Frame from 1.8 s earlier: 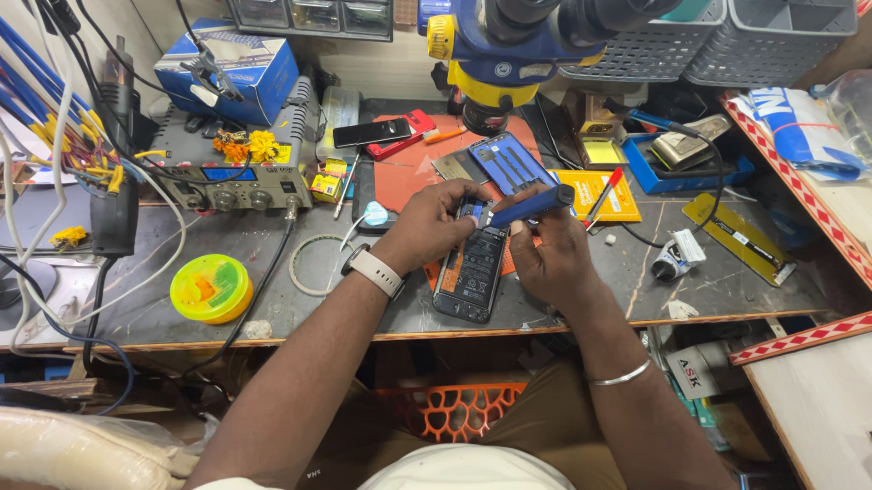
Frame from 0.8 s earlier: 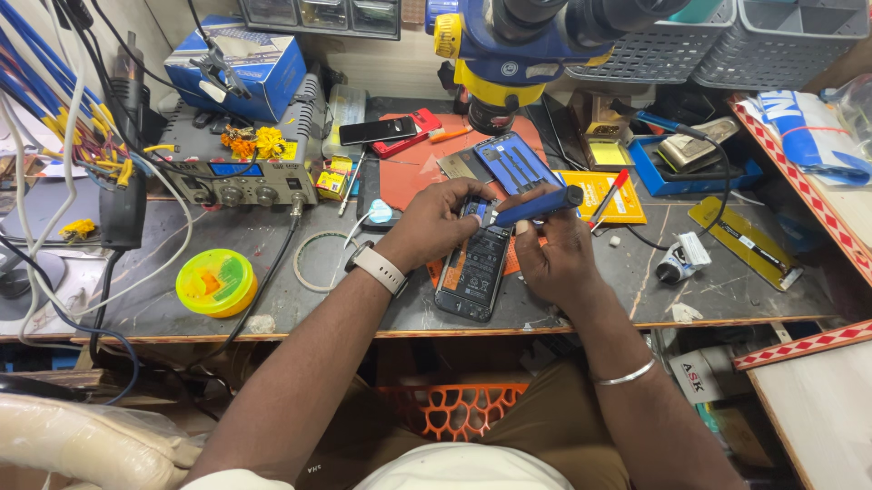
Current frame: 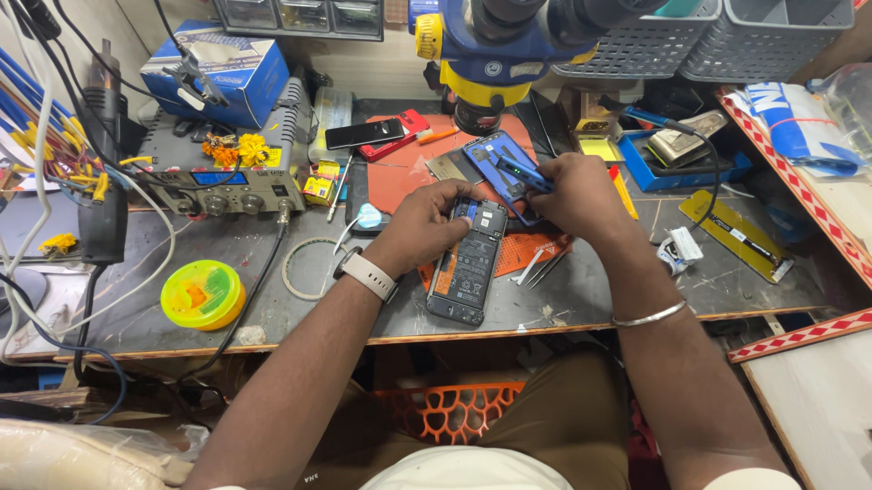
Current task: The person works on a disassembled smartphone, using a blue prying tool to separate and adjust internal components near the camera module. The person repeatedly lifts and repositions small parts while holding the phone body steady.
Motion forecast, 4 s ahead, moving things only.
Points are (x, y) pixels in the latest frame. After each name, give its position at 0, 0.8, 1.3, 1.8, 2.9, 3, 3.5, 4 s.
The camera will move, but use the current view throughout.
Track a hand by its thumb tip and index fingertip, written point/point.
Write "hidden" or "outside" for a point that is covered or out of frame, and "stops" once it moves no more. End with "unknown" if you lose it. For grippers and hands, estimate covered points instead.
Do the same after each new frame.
blue pen-shaped tool: (525, 171) (510, 173) (505, 186) (491, 189) (571, 188) (565, 192) (546, 200) (523, 191)
left hand: (468, 227)/(485, 202) (468, 225)/(484, 201) (468, 225)/(472, 180) (469, 227)/(468, 172) (468, 227)/(476, 192) stops
right hand: (532, 199)/(533, 183) (523, 202)/(533, 185) (499, 217)/(500, 210) (487, 223)/(493, 211) (551, 197)/(556, 177) (538, 205)/(550, 178) (526, 216)/(537, 192) (510, 209)/(508, 191)

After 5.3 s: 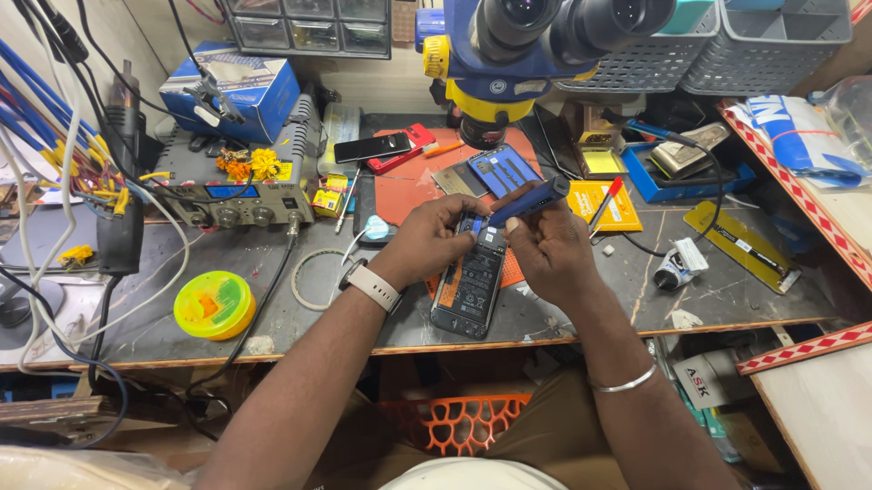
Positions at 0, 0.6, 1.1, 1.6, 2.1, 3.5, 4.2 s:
opened black smartphone: (470, 278) (466, 278) (469, 274) (468, 274) (467, 275) (469, 245) (465, 246)
blue pen-shaped tool: (527, 203) (525, 204) (537, 189) (512, 198) (514, 192) (486, 286) (486, 283)
left hand: (474, 241)/(488, 216) (472, 239)/(486, 215) (470, 238)/(486, 214) (471, 240)/(489, 214) (471, 240)/(487, 213) (457, 213)/(457, 183) (454, 215)/(455, 185)
right hand: (513, 222)/(512, 201) (510, 225)/(508, 208) (536, 207)/(539, 193) (524, 217)/(520, 199) (524, 210)/(530, 192) (487, 304)/(484, 291) (478, 304)/(479, 289)

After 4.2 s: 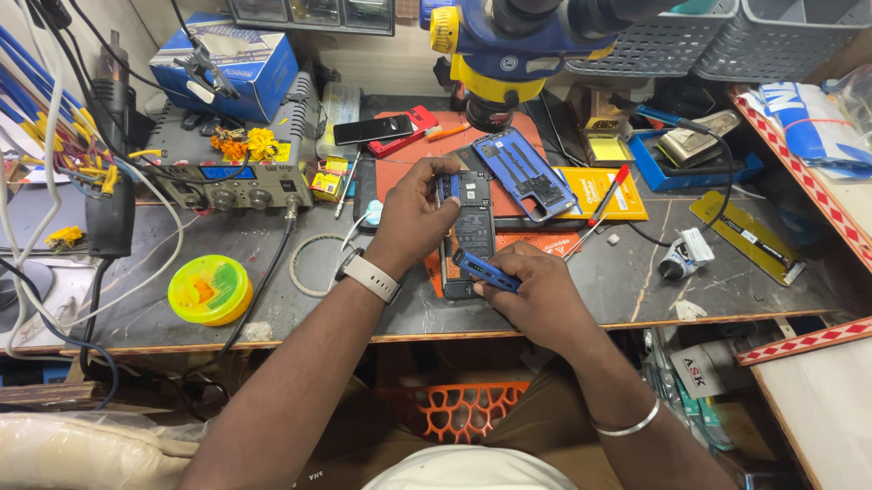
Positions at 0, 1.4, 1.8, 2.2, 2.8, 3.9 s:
opened black smartphone: (466, 233) (468, 232) (467, 232) (461, 220) (454, 212) (451, 212)
blue pen-shaped tool: (488, 271) (484, 258) (487, 254) (588, 250) (553, 264) (539, 269)
left hand: (455, 201)/(457, 170) (456, 200)/(458, 168) (456, 200)/(459, 168) (446, 190)/(441, 157) (434, 183)/(426, 148) (434, 184)/(427, 150)
right hand: (479, 292)/(480, 277) (477, 281)/(485, 270) (482, 275)/(491, 266) (561, 258)/(567, 239) (532, 273)/(547, 250) (519, 276)/(529, 254)

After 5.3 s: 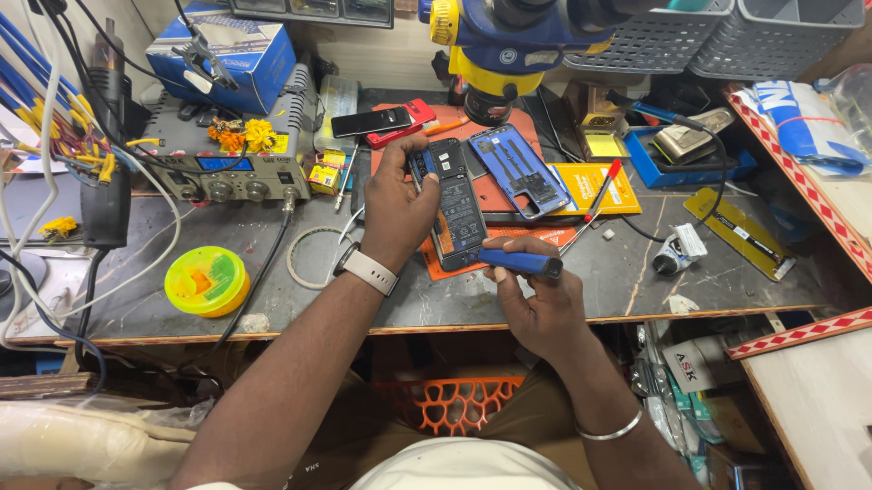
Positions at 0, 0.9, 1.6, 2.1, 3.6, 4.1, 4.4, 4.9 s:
blue pen-shaped tool: (519, 261) (514, 258) (574, 233) (527, 165) (490, 256) (482, 261) (477, 263) (485, 224)
right hand: (499, 270)/(506, 248) (492, 267)/(499, 247) (546, 244)/(551, 225) (534, 187)/(538, 171) (485, 267)/(492, 222) (480, 270)/(489, 226) (480, 273)/(486, 226) (479, 259)/(491, 218)

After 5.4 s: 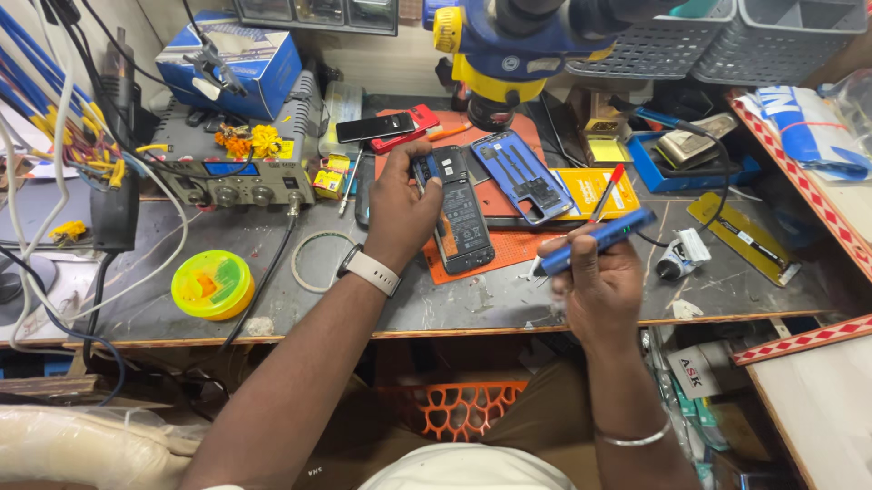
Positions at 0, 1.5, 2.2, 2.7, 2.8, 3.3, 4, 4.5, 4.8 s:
opened black smartphone: (454, 211) (448, 208) (450, 206) (442, 208) (441, 206) (437, 210) stops
blue pen-shaped tool: (593, 242) (535, 270) (530, 276) (530, 274) (529, 274) (528, 272) (509, 190) stops
left hand: (434, 181)/(429, 148) (431, 180)/(424, 146) (433, 180)/(409, 144) (451, 251)/(439, 205) (451, 252)/(435, 210) stops
right hand: (577, 245)/(568, 239) (515, 277)/(521, 258) (510, 281)/(519, 262) (510, 279)/(518, 259) (508, 279)/(517, 259) (509, 278)/(515, 259) (520, 205)/(520, 193) stops

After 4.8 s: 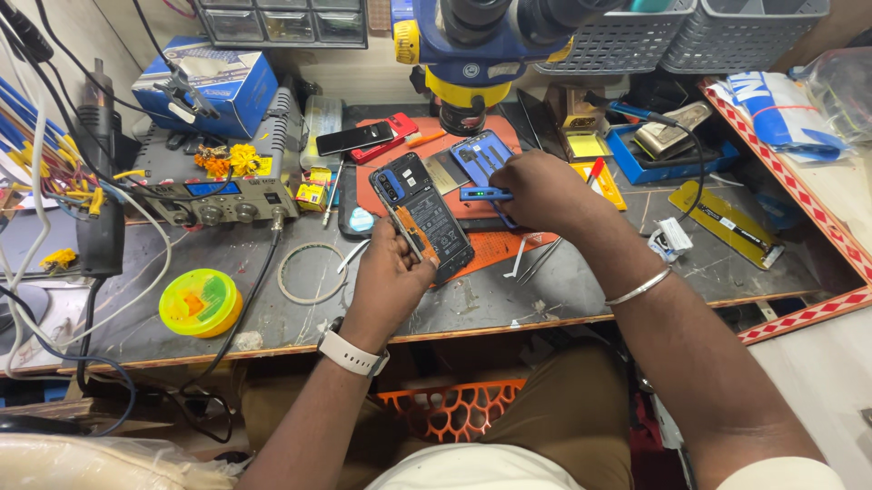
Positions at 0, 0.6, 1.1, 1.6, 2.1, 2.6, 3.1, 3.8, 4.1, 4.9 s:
blue pen-shaped tool: (488, 193) (493, 187) (487, 192) (493, 172) (501, 223) (487, 249) (486, 250) (495, 225) (492, 227) (549, 233)
left hand: (433, 259)/(419, 218) (433, 259)/(418, 219) (435, 260)/(419, 218) (433, 260)/(419, 223) (434, 260)/(419, 217) (430, 255)/(414, 214) (432, 258)/(415, 215) (435, 266)/(418, 216) (432, 268)/(413, 217) (421, 257)/(399, 218)
right hand: (506, 206)/(500, 197) (502, 205)/(505, 197) (504, 206)/(500, 194) (499, 193)/(515, 184) (510, 238)/(517, 226) (479, 257)/(482, 243) (477, 259)/(481, 244) (477, 262)/(482, 256) (475, 263)/(479, 255) (525, 245)/(536, 229)

